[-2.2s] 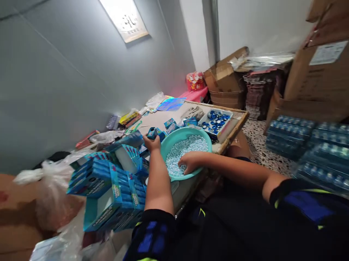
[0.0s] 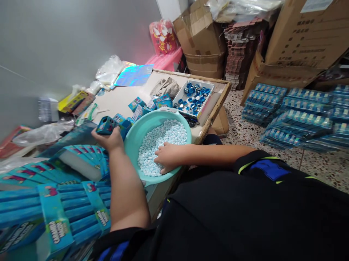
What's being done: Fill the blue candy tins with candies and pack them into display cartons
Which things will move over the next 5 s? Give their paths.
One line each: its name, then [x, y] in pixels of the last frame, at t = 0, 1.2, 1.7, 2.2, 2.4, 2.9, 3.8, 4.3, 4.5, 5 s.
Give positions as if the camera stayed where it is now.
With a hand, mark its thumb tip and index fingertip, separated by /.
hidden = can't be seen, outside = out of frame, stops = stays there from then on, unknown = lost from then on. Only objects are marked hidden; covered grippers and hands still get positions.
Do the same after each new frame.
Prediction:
blue candy tin: [106, 126] [108, 127] [99, 130] [121, 152] [131, 152] [140, 150] [143, 155] stops
left hand: [118, 128]/[99, 129] [118, 128]/[101, 128] [111, 129]/[92, 129] [132, 151]/[117, 147] [140, 153]/[128, 147] [146, 155]/[138, 146] [149, 157]/[143, 148] stops
right hand: [164, 170]/[159, 163] [169, 173]/[164, 162] [162, 171]/[154, 166] [151, 163]/[149, 161] [145, 162]/[148, 159] [116, 128]/[127, 125] [118, 128]/[130, 128] [121, 127]/[132, 127] stops

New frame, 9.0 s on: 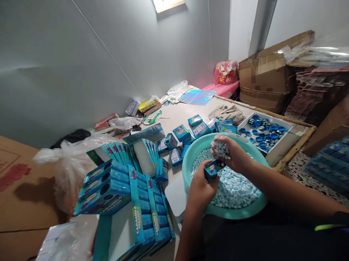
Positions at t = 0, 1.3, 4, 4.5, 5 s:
blue candy tin: [213, 169] [213, 169] hidden [199, 169] [196, 165]

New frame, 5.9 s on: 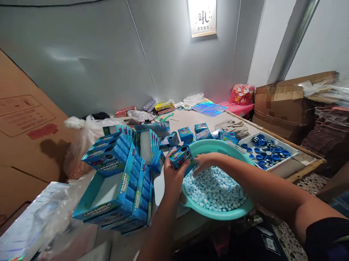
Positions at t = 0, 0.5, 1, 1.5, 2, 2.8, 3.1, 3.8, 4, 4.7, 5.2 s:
blue candy tin: [181, 157] [181, 159] [181, 159] [182, 159] [193, 163] [198, 166] stops
left hand: [188, 159]/[177, 151] [188, 160]/[179, 153] [189, 160]/[180, 154] [190, 160]/[180, 153] [200, 169]/[193, 157] [203, 174]/[197, 159] [203, 171]/[196, 158] stops
right hand: [194, 177]/[197, 167] [200, 196]/[194, 179] [203, 201]/[197, 183] [200, 165]/[200, 165] [195, 147]/[196, 149] [192, 141]/[194, 143] [195, 138]/[194, 139] [194, 139]/[194, 140] [194, 138]/[194, 139] [192, 140]/[193, 141] [192, 141]/[194, 141]

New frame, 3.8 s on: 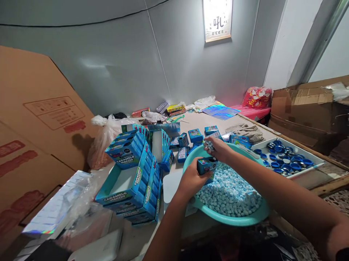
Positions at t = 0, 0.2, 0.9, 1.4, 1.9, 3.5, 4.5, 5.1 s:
blue candy tin: [207, 167] [207, 167] [206, 166] [205, 166] [203, 163] [200, 161] [189, 157] [194, 159]
left hand: [213, 173]/[206, 160] [213, 172]/[206, 160] [212, 172]/[205, 159] [212, 170]/[205, 159] [210, 167]/[203, 157] [206, 164]/[197, 154] [197, 160]/[186, 152] [199, 161]/[191, 154]
right hand: [204, 139]/[205, 140] [204, 139]/[204, 140] [202, 140]/[203, 141] [202, 141]/[204, 141] [203, 142]/[206, 143] [201, 143]/[201, 149] [202, 171]/[205, 166] [204, 194]/[206, 183]

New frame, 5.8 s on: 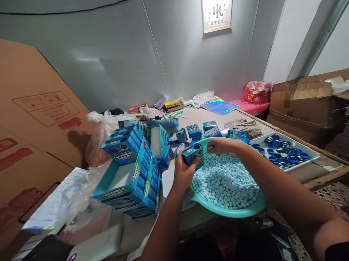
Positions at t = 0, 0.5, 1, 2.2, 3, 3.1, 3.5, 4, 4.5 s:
blue candy tin: [193, 154] [197, 157] [198, 158] [198, 157] [190, 155] [190, 155] [174, 154] [172, 174] [173, 175]
left hand: [199, 157]/[190, 149] [203, 161]/[196, 151] [203, 162]/[197, 152] [204, 161]/[198, 152] [196, 156]/[188, 149] [197, 156]/[187, 148] [184, 157]/[172, 149] [174, 168]/[163, 162] [162, 165]/[162, 163]
right hand: [209, 154]/[211, 155] [198, 140]/[199, 141] [196, 139]/[198, 140] [199, 134]/[202, 142] unknown

